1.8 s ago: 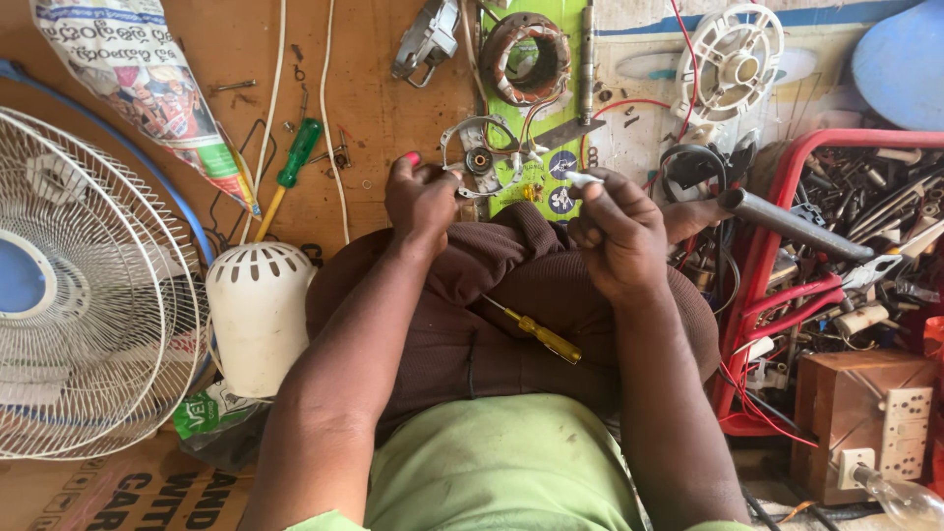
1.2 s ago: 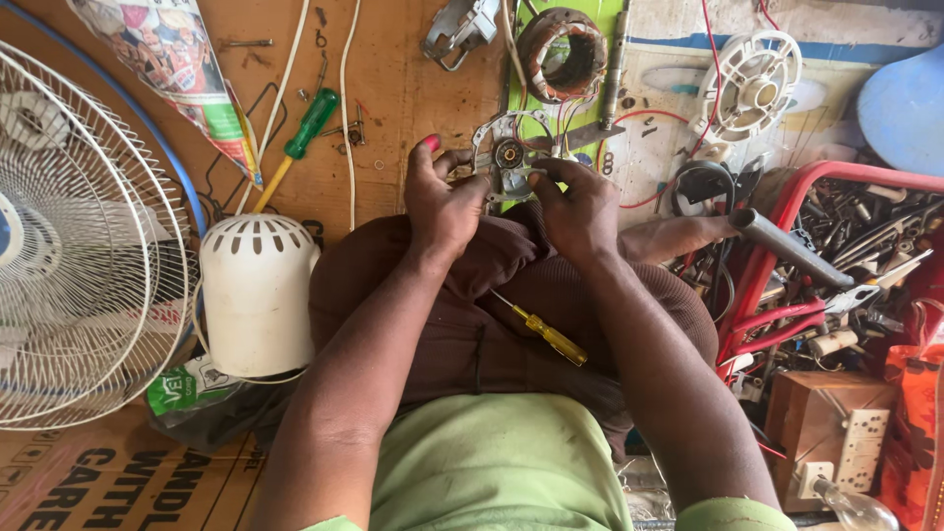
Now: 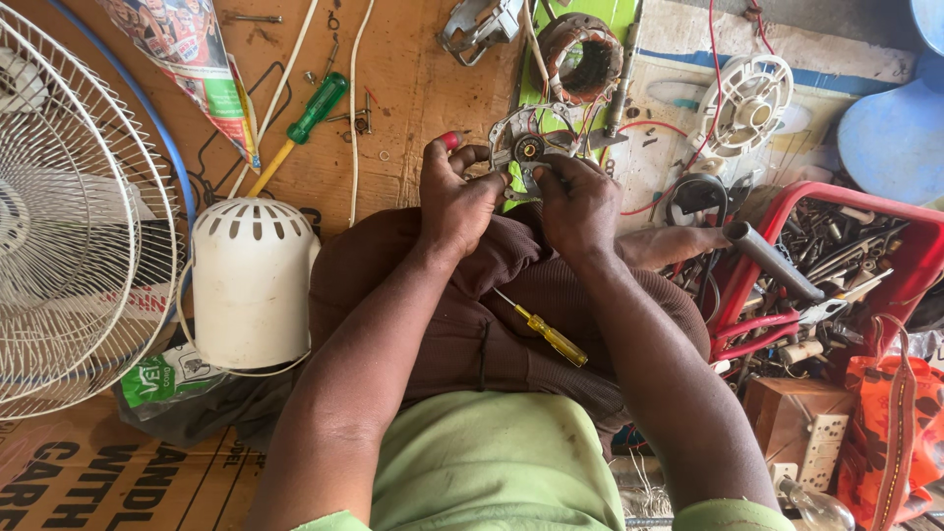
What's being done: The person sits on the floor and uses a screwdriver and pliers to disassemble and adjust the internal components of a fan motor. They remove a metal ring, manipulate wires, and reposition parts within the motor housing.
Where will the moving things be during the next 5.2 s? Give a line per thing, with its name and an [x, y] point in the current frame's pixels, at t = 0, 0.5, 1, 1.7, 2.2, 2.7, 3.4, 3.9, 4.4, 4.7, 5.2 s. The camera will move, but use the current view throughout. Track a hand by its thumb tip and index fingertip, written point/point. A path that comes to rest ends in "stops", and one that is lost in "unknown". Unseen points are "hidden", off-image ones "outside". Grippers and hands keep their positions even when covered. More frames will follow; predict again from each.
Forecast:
metal motor end cover with wires: [531, 148] [533, 146] [513, 145] [543, 112] [543, 112] [543, 112] hidden hidden hidden hidden hidden
grey metal motor end cover: [481, 22] [481, 22] [481, 22] [477, 15] [524, 46] [551, 89] [555, 93] stops
small white tube: [540, 167] [540, 164] [584, 160] [647, 183] [647, 172] [588, 104] [581, 96] [584, 96] stops
left hand: [502, 172]/[461, 131] [503, 170]/[461, 128] [494, 156]/[447, 119] [453, 27]/[461, 27] [510, 98]/[468, 64] [517, 130]/[501, 110] [515, 131]/[510, 123] [522, 128]/[520, 118] stops
right hand: [540, 170]/[545, 157] [546, 169]/[551, 155] [596, 170]/[592, 157] [655, 195]/[654, 184] [659, 180]/[655, 168] [595, 112]/[600, 101] [583, 102]/[595, 88] [590, 101]/[600, 89] stops

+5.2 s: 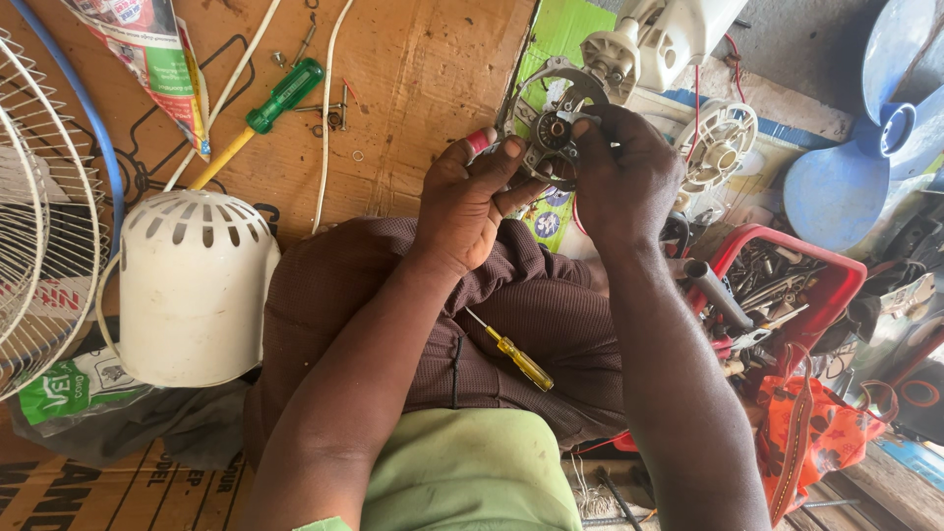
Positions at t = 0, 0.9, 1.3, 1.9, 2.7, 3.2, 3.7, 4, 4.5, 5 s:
small white tube: [577, 118] [590, 138] [583, 143] [579, 143] [579, 143] [577, 142] [572, 142] [562, 137] [560, 134] [554, 135]
left hand: [510, 147]/[500, 131] [519, 159]/[490, 123] [525, 161]/[492, 123] [523, 161]/[492, 124] [523, 159]/[491, 123] [522, 158]/[489, 122] [506, 145]/[488, 124] stops
right hand: [582, 124]/[593, 113] [599, 143]/[606, 131] [592, 151]/[598, 136] [587, 148]/[595, 133] [586, 149]/[592, 135] [587, 150]/[593, 133] [580, 151]/[585, 136] [570, 146]/[578, 129] [567, 142]/[577, 122] [561, 142]/[564, 127]

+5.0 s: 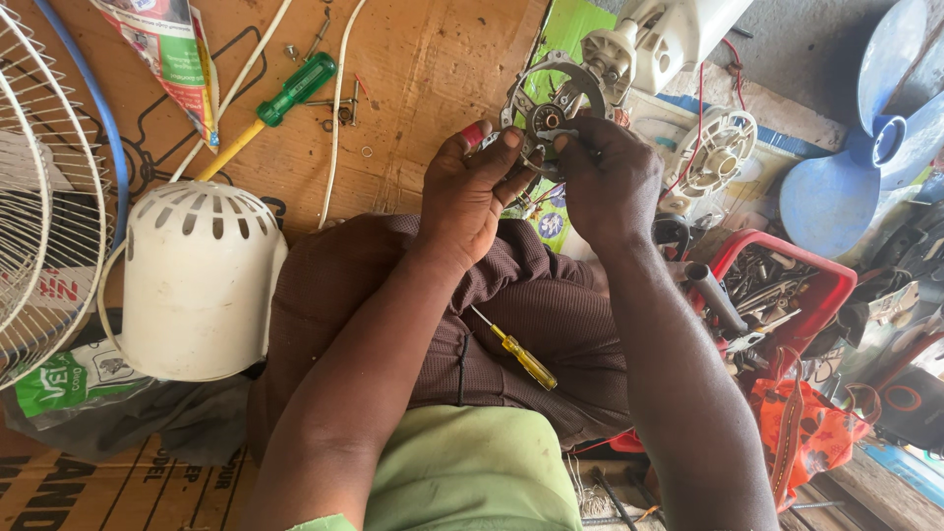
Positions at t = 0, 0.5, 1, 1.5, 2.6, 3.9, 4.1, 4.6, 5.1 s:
small white tube: [558, 134] [553, 133] [550, 125] [549, 118] [546, 115] [552, 135] [555, 139] [561, 142] [564, 144]
right hand: [565, 141]/[568, 126] [560, 140]/[564, 127] [554, 133]/[558, 121] [553, 122]/[557, 114] [551, 120]/[557, 111] [559, 142]/[562, 130] [563, 145]/[568, 131] stops

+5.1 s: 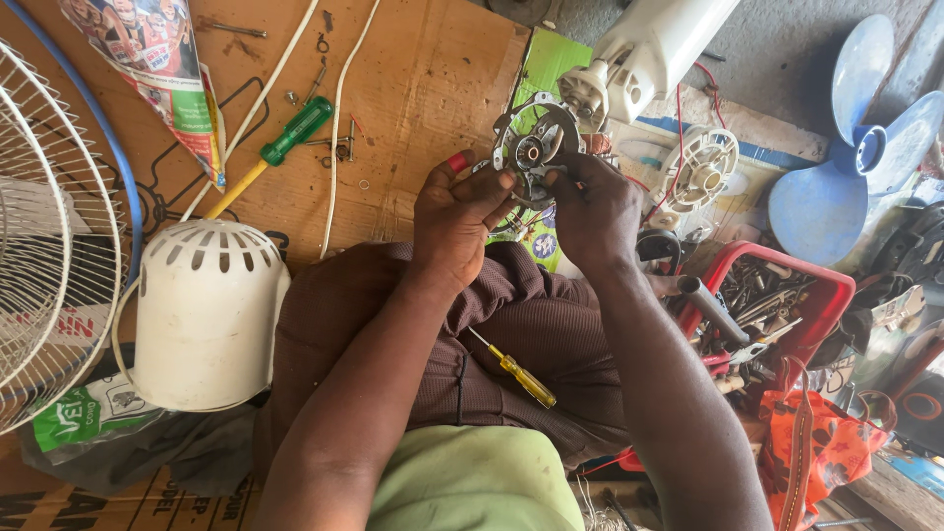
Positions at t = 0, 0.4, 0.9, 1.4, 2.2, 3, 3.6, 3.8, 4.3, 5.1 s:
grey metal motor end cover: [535, 148] [533, 148] [515, 148] [471, 120] [453, 102] [434, 91] [433, 101] [435, 102] [441, 107] [494, 142]
small white tube: [552, 170] [591, 188] [590, 206] [611, 203] [614, 209] [608, 218] [610, 217] [610, 217] [614, 218] [526, 169]
left hand: [503, 181]/[476, 155] [502, 184]/[469, 153] [482, 182]/[459, 149] [428, 142]/[428, 135] [411, 125]/[398, 108] [402, 118]/[398, 106] [404, 128]/[401, 118] [408, 130]/[403, 118] [411, 124]/[410, 119] [473, 176]/[458, 147]
right hand: [552, 175]/[557, 157] [602, 199]/[595, 184] [599, 219]/[599, 201] [608, 222]/[614, 209] [614, 228]/[627, 202] [612, 233]/[624, 212] [613, 233]/[627, 211] [613, 232]/[626, 209] [615, 232]/[628, 211] [541, 183]/[539, 163]

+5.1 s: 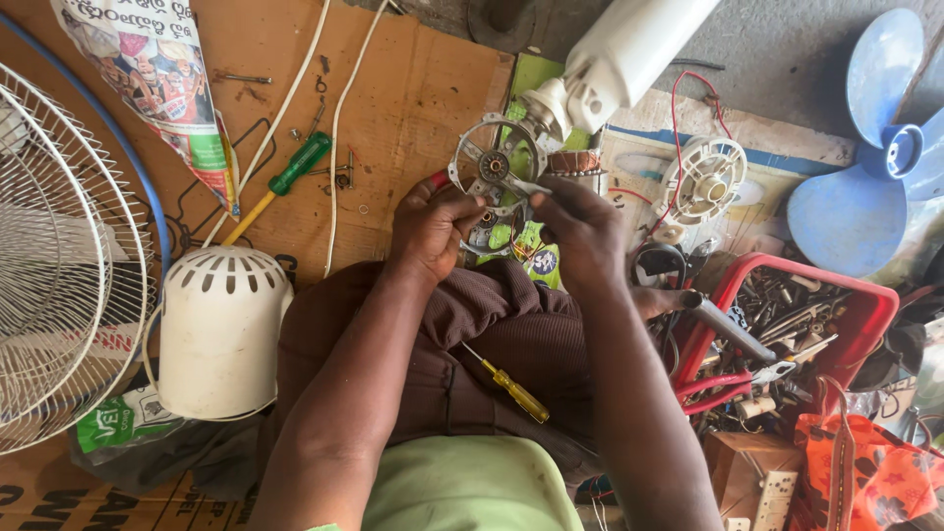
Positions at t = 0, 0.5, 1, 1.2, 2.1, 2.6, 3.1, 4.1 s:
grey metal motor end cover: [496, 162] [512, 167] [517, 162] [518, 162] [520, 159] [516, 159] [509, 152] [502, 148]
small white tube: [525, 187] [519, 180] [526, 176] [526, 176] [529, 175] [546, 161] [619, 199] [623, 224]
left hand: [476, 197]/[463, 169] [493, 202]/[483, 179] [503, 196]/[490, 172] [503, 198]/[488, 173] [506, 198]/[490, 172] [501, 193]/[480, 166] [496, 184]/[468, 151] [482, 190]/[447, 153]
right hand: [539, 201]/[539, 181] [525, 184]/[529, 168] [531, 182]/[536, 164] [534, 184]/[536, 165] [534, 183]/[540, 163] [547, 170]/[553, 154] [627, 212]/[633, 194] [628, 237]/[634, 222]

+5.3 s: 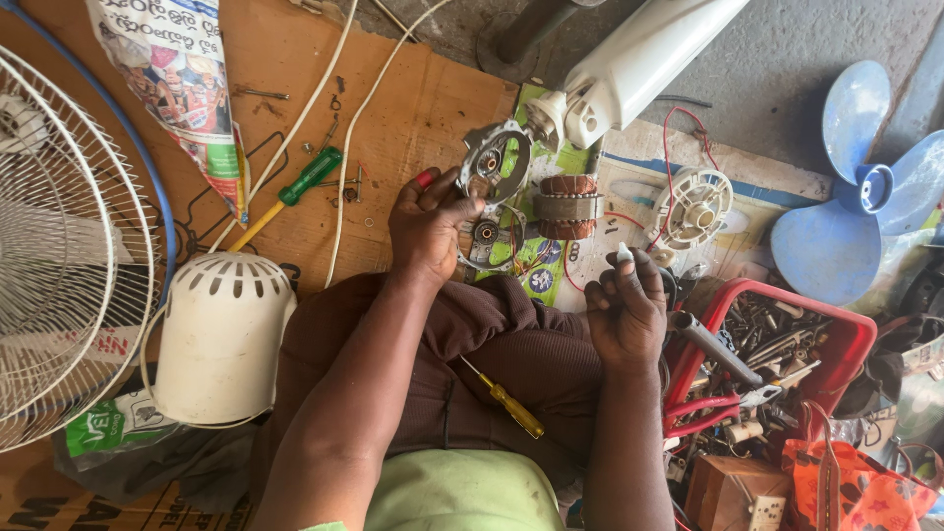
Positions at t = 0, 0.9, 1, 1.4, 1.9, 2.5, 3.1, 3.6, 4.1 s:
grey metal motor end cover: [494, 164] [450, 139] stops
small white tube: [624, 254] [627, 278] [564, 259] [457, 271] [461, 276] [510, 271] [613, 279] [745, 337] [731, 336]
green-handled screwdriver with yellow shaft: [291, 196] [291, 196] [291, 196] [291, 196] [291, 196] [291, 196] [266, 208] [211, 202] [232, 170]
left hand: [474, 195]/[441, 161] [432, 213]/[405, 168] [481, 257]/[458, 202] [459, 285]/[445, 242] [456, 284]/[448, 244] [434, 237]/[415, 198] [252, 202]/[213, 169] [200, 204]/[154, 175] [265, 195]/[231, 167]
right hand: [629, 268]/[634, 254] [610, 279]/[633, 272] [555, 280]/[571, 270] [466, 284]/[462, 275] [465, 295]/[464, 270] [516, 286]/[521, 276] [607, 296]/[619, 285] [729, 351]/[740, 345] [719, 349]/[729, 348]

